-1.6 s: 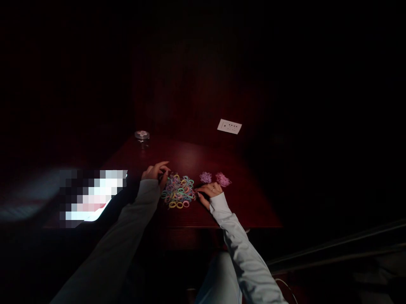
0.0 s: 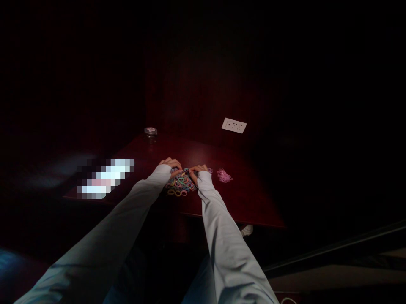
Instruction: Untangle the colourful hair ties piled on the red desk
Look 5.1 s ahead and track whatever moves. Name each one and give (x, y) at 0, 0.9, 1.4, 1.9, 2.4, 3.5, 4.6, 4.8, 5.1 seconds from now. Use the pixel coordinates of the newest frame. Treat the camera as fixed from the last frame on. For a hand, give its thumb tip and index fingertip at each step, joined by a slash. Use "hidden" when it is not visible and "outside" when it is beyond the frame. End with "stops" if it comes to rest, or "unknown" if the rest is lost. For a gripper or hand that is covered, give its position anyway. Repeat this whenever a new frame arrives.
right hand: (189, 170)/(187, 172) (184, 176)/(184, 174) (185, 175)/(184, 174) (183, 174)/(184, 174) (183, 174)/(183, 175) (184, 172)/(184, 173) (209, 172)/(208, 173) (195, 179)/(193, 181) (183, 181)/(179, 188)

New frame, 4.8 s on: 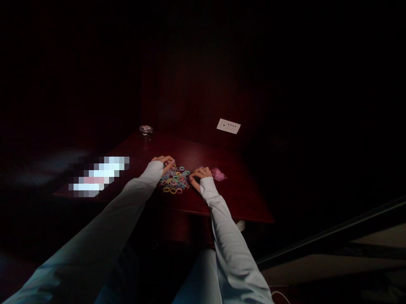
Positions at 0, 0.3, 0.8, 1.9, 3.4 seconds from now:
left hand: (172, 162)/(173, 164) (172, 162)/(173, 166) (171, 159)/(170, 164) (182, 177)/(180, 181) (177, 168)/(174, 174)
right hand: (190, 177)/(188, 179) (178, 179)/(174, 185) (179, 171)/(174, 176) (187, 173)/(184, 182) (181, 183)/(180, 182)

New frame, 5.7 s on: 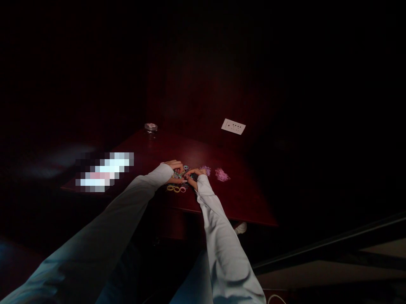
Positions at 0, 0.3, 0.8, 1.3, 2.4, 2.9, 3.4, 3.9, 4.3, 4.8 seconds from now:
pink hair tie: (185, 179) (185, 175) (186, 173) (187, 171) (218, 162) hidden hidden hidden hidden hidden
pink hair tie: hidden hidden hidden hidden hidden hidden (185, 171) (184, 172) (184, 173) (218, 170)
right hand: (185, 176)/(185, 175) (186, 176)/(185, 174) (186, 175)/(185, 173) (186, 170)/(187, 169) (220, 162)/(218, 162) (218, 165)/(215, 163) (185, 174)/(182, 168) (183, 174)/(183, 171) (185, 173)/(185, 173) (219, 168)/(217, 171)

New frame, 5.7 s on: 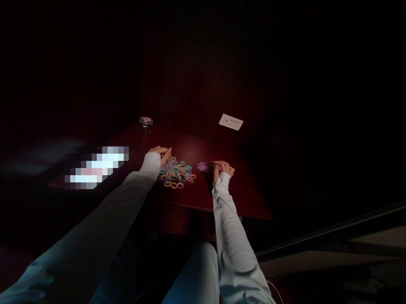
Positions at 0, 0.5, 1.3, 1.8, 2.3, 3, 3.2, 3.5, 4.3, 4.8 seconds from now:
purple hair tie: hidden hidden (181, 168) (184, 167) (194, 164) (208, 162) hidden hidden hidden hidden
left hand: (170, 149)/(170, 159) (173, 152)/(167, 163) (180, 163)/(179, 165) (182, 168)/(184, 170) (177, 157)/(177, 163) (170, 152)/(171, 156) (167, 151)/(168, 156) (181, 168)/(180, 169) (179, 164)/(175, 171) (180, 164)/(174, 171)
right hand: (216, 165)/(211, 164) (184, 173)/(181, 171) (181, 170)/(180, 171) (184, 166)/(183, 168) (196, 162)/(193, 165) (211, 164)/(208, 161) (198, 162)/(195, 159) (200, 162)/(193, 160) (190, 168)/(183, 171) (191, 167)/(184, 170)

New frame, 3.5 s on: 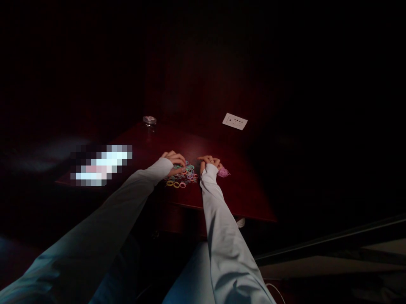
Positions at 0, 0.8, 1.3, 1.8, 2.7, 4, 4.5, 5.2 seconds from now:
right hand: (203, 162)/(196, 160) (193, 167)/(186, 171) (194, 167)/(187, 169) (187, 175)/(184, 171) (187, 175)/(185, 173) (189, 167)/(189, 166) (186, 169)/(186, 167) (191, 163)/(187, 164)

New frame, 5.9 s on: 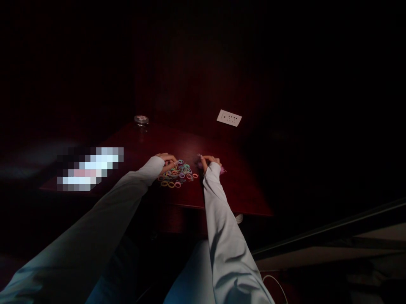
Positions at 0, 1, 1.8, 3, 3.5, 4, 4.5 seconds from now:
purple hair tie: hidden hidden hidden (180, 165) (181, 166) (179, 162) (185, 158)
right hand: (200, 156)/(199, 159) (201, 159)/(200, 158) (185, 162)/(185, 166) (183, 163)/(182, 164) (185, 165)/(183, 165) (183, 162)/(182, 163) (185, 157)/(183, 156)

